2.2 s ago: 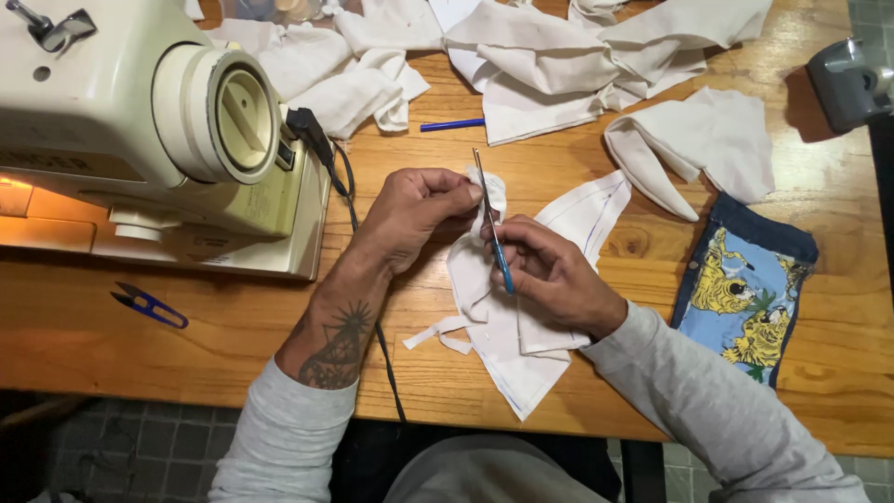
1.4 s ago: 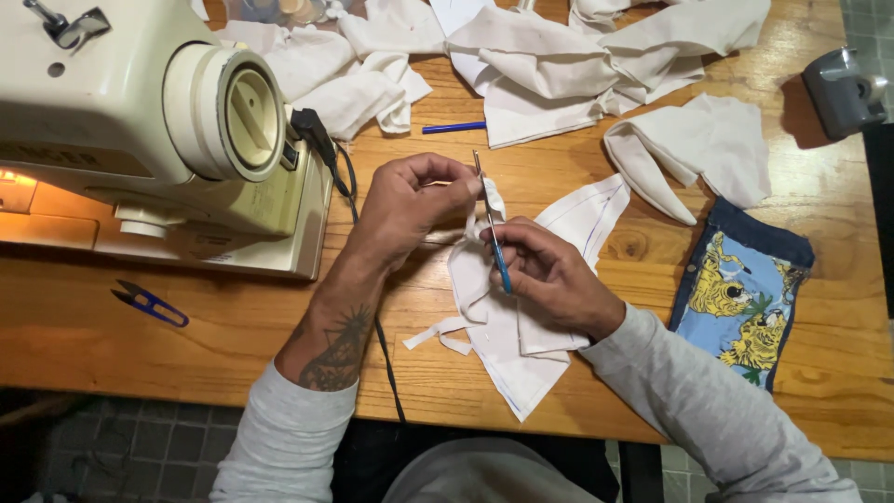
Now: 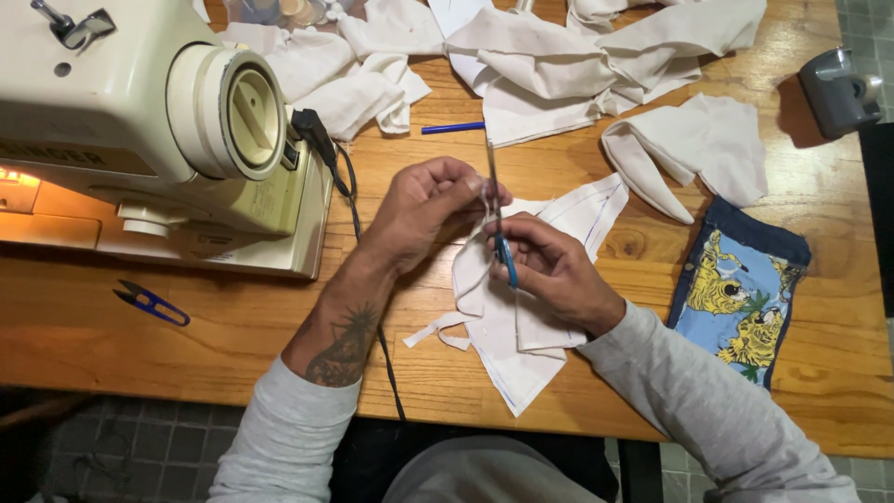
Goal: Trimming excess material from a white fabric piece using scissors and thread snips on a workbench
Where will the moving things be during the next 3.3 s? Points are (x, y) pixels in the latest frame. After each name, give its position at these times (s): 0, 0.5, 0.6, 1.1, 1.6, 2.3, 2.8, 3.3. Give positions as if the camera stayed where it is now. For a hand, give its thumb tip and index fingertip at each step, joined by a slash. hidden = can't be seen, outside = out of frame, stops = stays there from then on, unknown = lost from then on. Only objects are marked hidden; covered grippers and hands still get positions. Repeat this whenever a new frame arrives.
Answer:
blue-handled scissors: (499, 224) (614, 165) (612, 165) (618, 171) (568, 208) (563, 258) (572, 200) (583, 206)
white V-shaped fabric piece with blue lines: (517, 314) (521, 303) (521, 303) (527, 304) (486, 278) (461, 341) (446, 307) (450, 314)
long thin white fabric strip: (468, 238) (442, 239) (470, 228) (449, 163) stops
left hand: (487, 179)/(483, 180) (439, 76)/(445, 98) outside/(412, 20) (489, 277)/(457, 238) (457, 195)/(470, 116) (481, 314)/(537, 131) (449, 261)/(448, 193) (472, 252)/(452, 229)
right hand: (500, 271)/(490, 230) (601, 185)/(602, 167) (590, 187)/(599, 171) (584, 192)/(621, 167) (541, 247)/(568, 196) (614, 299)/(544, 270) (588, 231)/(587, 221) (504, 251)/(503, 237)

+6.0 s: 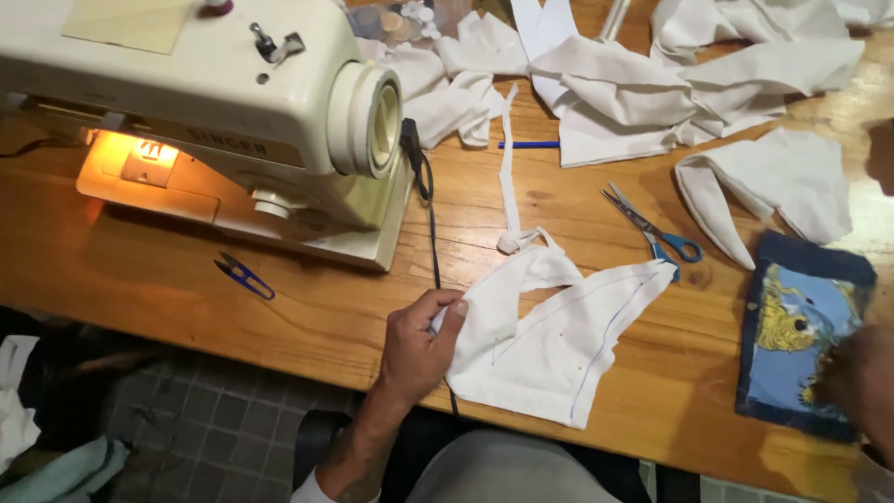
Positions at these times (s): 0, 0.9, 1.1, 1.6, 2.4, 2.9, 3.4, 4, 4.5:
white V-shaped fabric piece with blue lines: (538, 342) (542, 359) (567, 348) (576, 329) (571, 334) (561, 309) (535, 284) (499, 272) (503, 275)
left hand: (460, 308)/(462, 304) (490, 330)/(468, 330) (523, 333)/(502, 333) (548, 340)/(523, 338) (514, 319)/(516, 301) (540, 336)/(526, 311) (514, 308)/(512, 294) (539, 306)/(518, 296) (521, 308)/(518, 295)

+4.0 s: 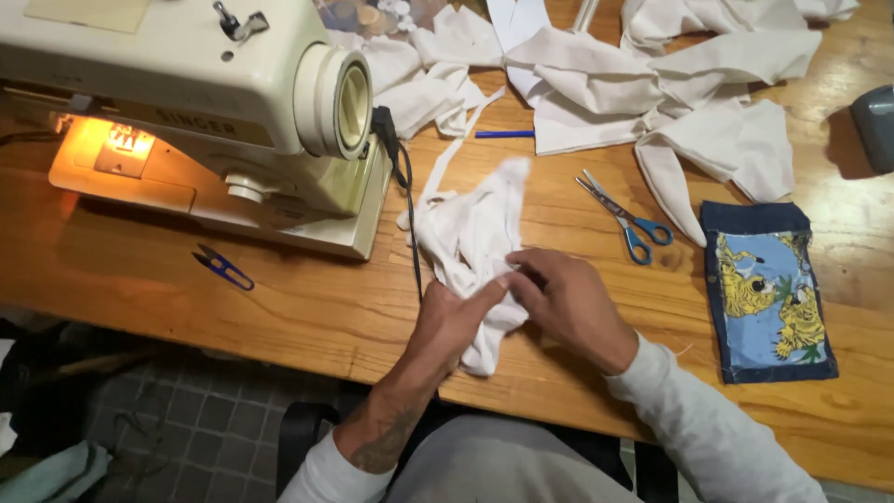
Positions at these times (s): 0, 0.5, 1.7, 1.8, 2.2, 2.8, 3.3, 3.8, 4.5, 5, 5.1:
white V-shaped fabric piece with blue lines: (478, 258) (482, 261) (486, 271) (485, 267) (492, 271) (505, 294) (501, 277) (500, 283) (497, 283) (502, 278) (503, 277)
left hand: (515, 288)/(497, 282) (498, 292)/(496, 281) (487, 287)/(479, 266) (485, 286)/(477, 266) (502, 296)/(488, 274) (501, 321)/(498, 307) (477, 318)/(493, 299) (478, 321)/(495, 280) (474, 321)/(489, 296) (480, 318)/(493, 297) (485, 314)/(496, 298)
right hand: (512, 275)/(510, 254) (515, 278)/(521, 270) (788, 353)/(794, 355) (787, 348)/(802, 354) (529, 283)/(535, 270) (660, 291)/(661, 298) (808, 260)/(824, 275) (700, 241)/(710, 237) (638, 205)/(641, 203) (793, 265)/(802, 265) (770, 274)/(781, 271)

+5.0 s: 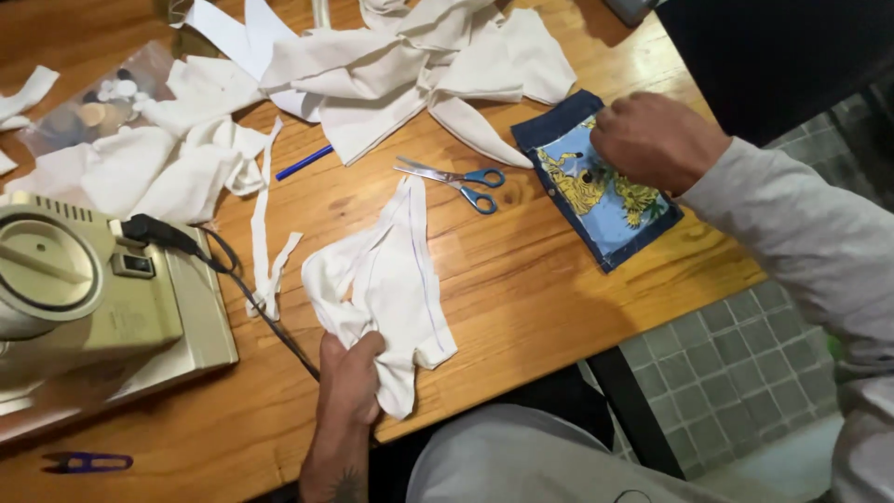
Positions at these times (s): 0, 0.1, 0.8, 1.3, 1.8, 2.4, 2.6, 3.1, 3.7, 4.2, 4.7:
blue-handled scissors: (454, 179) (454, 179) (454, 179) (447, 179) (480, 188) (524, 275) (558, 442) (589, 493) (574, 410) (578, 390) (567, 421)
white V-shaped fabric piece with blue lines: (383, 293) (382, 293) (383, 290) (375, 329) (376, 324) (383, 285) (391, 289) (379, 242) (379, 248) (382, 254) (380, 255)
left hand: (382, 343)/(386, 315) (383, 337)/(388, 315) (376, 319)/(376, 295) (346, 355)/(339, 340) (312, 328)/(281, 305) (457, 314)/(435, 226) (430, 338)/(473, 252) (406, 329)/(439, 227) (502, 390)/(494, 339) (533, 437)/(551, 432) (507, 378)/(497, 364)
right hand: (609, 143)/(616, 139) (599, 159)/(605, 151) (606, 187)/(606, 172) (476, 203)/(459, 192) (502, 215)/(495, 192) (529, 303)/(510, 270) (573, 440)/(544, 439) (623, 470)/(600, 491) (601, 441)/(567, 409) (588, 426)/(567, 383) (583, 456)/(557, 424)

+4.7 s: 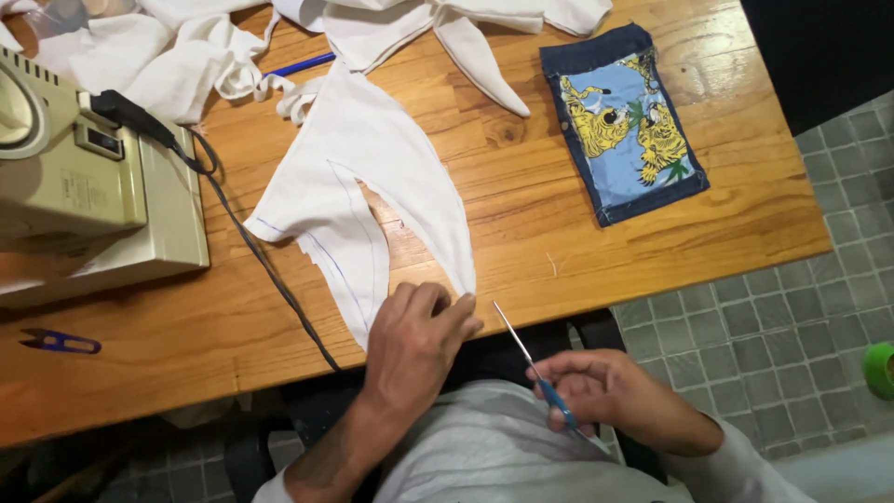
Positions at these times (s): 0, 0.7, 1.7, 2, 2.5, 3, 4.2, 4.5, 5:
blue-handled scissors: (539, 379) (515, 414) (462, 389) (465, 393) (472, 387) (473, 383) (481, 385) (483, 391) (472, 389)
white V-shaped fabric piece with blue lines: (360, 170) (350, 189) (362, 185) (363, 183) (368, 184) stops
left hand: (479, 321)/(469, 304) (450, 350)/(447, 346) (439, 337)/(419, 327) (438, 336)/(440, 337) (451, 336)/(455, 344) (450, 340)/(454, 348) (444, 351)/(450, 361) (456, 362)/(457, 372) (450, 368)/(453, 372)
right hand: (548, 414)/(528, 380) (523, 458)/(504, 418) (471, 430)/(458, 394) (473, 438)/(458, 401) (480, 434)/(463, 395) (482, 427)/(466, 392) (503, 427)/(475, 391) (498, 427)/(470, 387) (484, 436)/(464, 389)

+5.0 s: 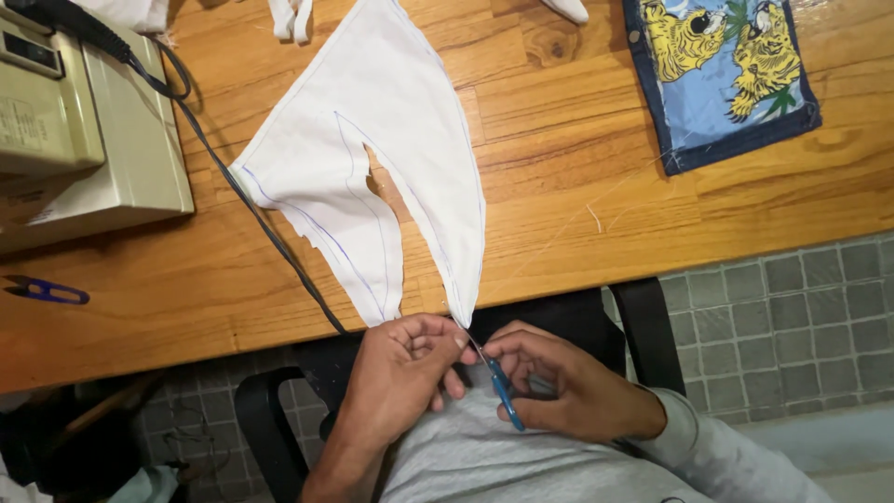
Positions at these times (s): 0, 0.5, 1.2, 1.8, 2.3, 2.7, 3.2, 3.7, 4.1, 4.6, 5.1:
left hand: (465, 337)/(468, 341) (468, 336)/(468, 343) (462, 331)/(461, 351) (457, 316)/(457, 332) (466, 311)/(466, 327) (467, 311)/(466, 329) (460, 302)/(460, 315) (466, 300)/(466, 317) (465, 307)/(467, 319) (468, 310)/(468, 326) (460, 285)/(464, 303)
right hand: (500, 413)/(480, 361) (500, 411)/(475, 365) (496, 417)/(472, 368) (496, 412)/(473, 367) (500, 412)/(479, 370) (498, 405)/(478, 365) (500, 406)/(484, 366) (496, 400)/(476, 358) (497, 400)/(477, 359) (499, 391)/(481, 351) (508, 397)/(491, 355)

